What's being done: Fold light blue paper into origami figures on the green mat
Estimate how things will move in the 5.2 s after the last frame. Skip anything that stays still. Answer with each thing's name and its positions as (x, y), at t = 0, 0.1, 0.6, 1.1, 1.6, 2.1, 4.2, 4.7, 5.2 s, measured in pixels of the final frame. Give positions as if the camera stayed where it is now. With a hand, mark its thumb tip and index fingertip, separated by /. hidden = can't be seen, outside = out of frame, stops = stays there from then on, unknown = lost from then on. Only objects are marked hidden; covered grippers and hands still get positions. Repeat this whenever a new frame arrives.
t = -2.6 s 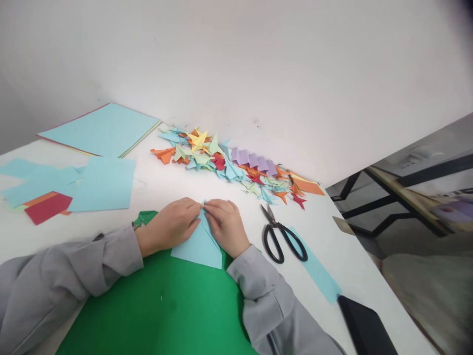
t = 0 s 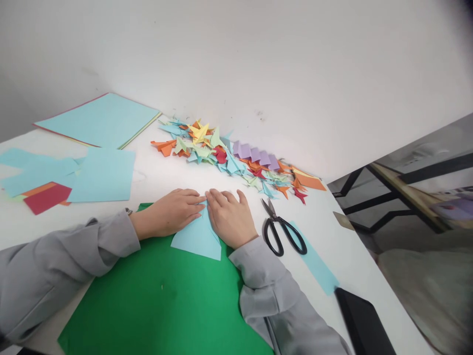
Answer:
right hand: (209, 205)/(205, 192) (209, 205)/(205, 192) (210, 206)/(204, 192) (209, 206)/(208, 190) (208, 206)/(204, 193) (207, 207)/(204, 193) (206, 207)/(203, 194) (209, 205)/(213, 186) (208, 204)/(214, 194)

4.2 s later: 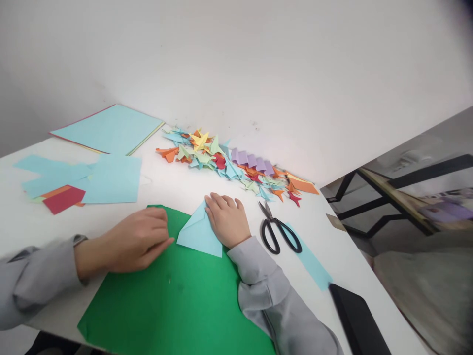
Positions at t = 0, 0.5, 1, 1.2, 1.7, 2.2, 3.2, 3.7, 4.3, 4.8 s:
light blue folded origami paper: (201, 231) (202, 229) (204, 231) (208, 230) (207, 236) (203, 238) (202, 235) (216, 223) (205, 227) (186, 239)
left hand: (172, 238)/(161, 248) (202, 211)/(196, 201) (208, 218)/(200, 208) (218, 216)/(208, 210) (226, 213)/(208, 217) (224, 217)/(202, 209) (219, 207)/(207, 211) (214, 204)/(202, 205) (217, 193)/(212, 205) (215, 222)/(202, 223)
right hand: (208, 208)/(205, 197) (211, 207)/(214, 189) (210, 206)/(215, 196) (213, 203)/(218, 204) (217, 200)/(226, 212) (224, 193)/(225, 214) (221, 196)/(226, 210) (240, 188)/(246, 205) (231, 190)/(235, 206) (213, 217)/(216, 221)

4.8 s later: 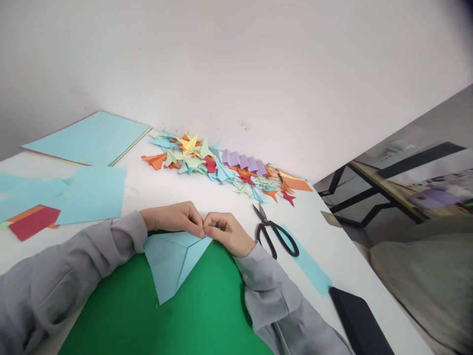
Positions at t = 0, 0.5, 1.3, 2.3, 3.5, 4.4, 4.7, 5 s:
light blue folded origami paper: (174, 257) (166, 258) (165, 258) (199, 270) (191, 213) (240, 193) (241, 194) (244, 195)
left hand: (204, 236)/(191, 238) (203, 239)/(188, 236) (200, 237)/(189, 236) (207, 220)/(201, 226) (181, 176)/(177, 178) (216, 216)/(212, 224) (215, 220)/(211, 229) (212, 218)/(210, 227)
right hand: (202, 230)/(206, 234) (209, 236)/(211, 239) (211, 231)/(213, 236) (204, 229)/(211, 238) (218, 215)/(220, 229) (213, 208)/(212, 209) (213, 206)/(211, 209) (216, 203)/(216, 203)

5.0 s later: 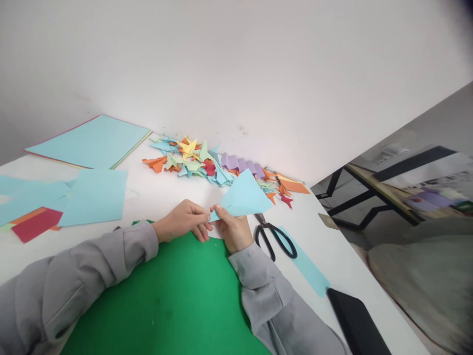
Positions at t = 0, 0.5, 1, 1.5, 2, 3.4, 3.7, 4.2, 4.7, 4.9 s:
light blue folded origami paper: (243, 197) (253, 197) (239, 198) (230, 196) (215, 189) (203, 205) stops
left hand: (212, 219)/(210, 229) (210, 221)/(210, 227) (220, 221)/(209, 230) (206, 199)/(200, 209) (200, 190)/(194, 192) (191, 214)/(192, 218) (193, 206)/(191, 212) stops
right hand: (216, 205)/(216, 205) (228, 198)/(227, 200) (218, 202)/(218, 205) (230, 198)/(233, 205) (226, 200)/(222, 206) (206, 220)/(205, 216) (210, 211)/(209, 218) stops

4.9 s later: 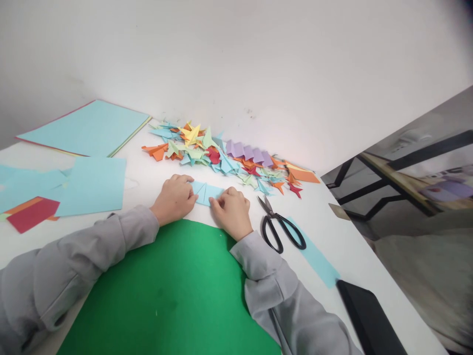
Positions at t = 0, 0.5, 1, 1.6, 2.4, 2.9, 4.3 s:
left hand: (196, 195)/(191, 203) (195, 196)/(190, 202) (195, 196)/(190, 202) (195, 196)/(189, 201) (196, 196)/(203, 191) (196, 192)/(199, 183) (207, 223)/(202, 214)
right hand: (211, 198)/(216, 208) (211, 199)/(215, 209) (211, 199)/(215, 207) (211, 200)/(216, 205) (211, 200)/(205, 192) (210, 200)/(206, 191) (211, 210)/(209, 213)

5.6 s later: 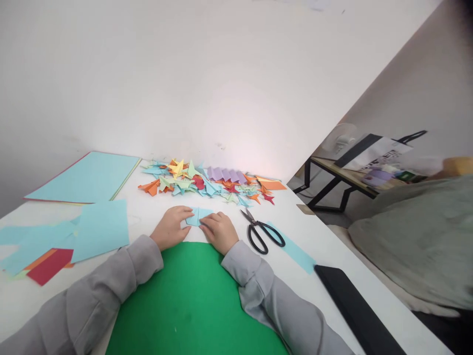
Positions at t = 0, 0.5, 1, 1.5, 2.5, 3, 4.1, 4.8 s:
light blue folded origami paper: (198, 217) (201, 228) (202, 231) (202, 239) (201, 235) (199, 236) (197, 238) (198, 241)
left hand: (189, 224)/(195, 215) (203, 218)/(203, 217) (203, 220)/(200, 218) (205, 223)/(201, 225) (202, 213)/(192, 222) (206, 219)/(200, 224) (204, 221)/(199, 226) (206, 225)/(201, 229)
right hand: (201, 225)/(199, 222) (207, 212)/(205, 211) (202, 222)/(204, 215) (202, 223)/(203, 226) (205, 218)/(207, 225) (205, 219)/(208, 227) (205, 217)/(212, 230) (204, 219)/(209, 231)

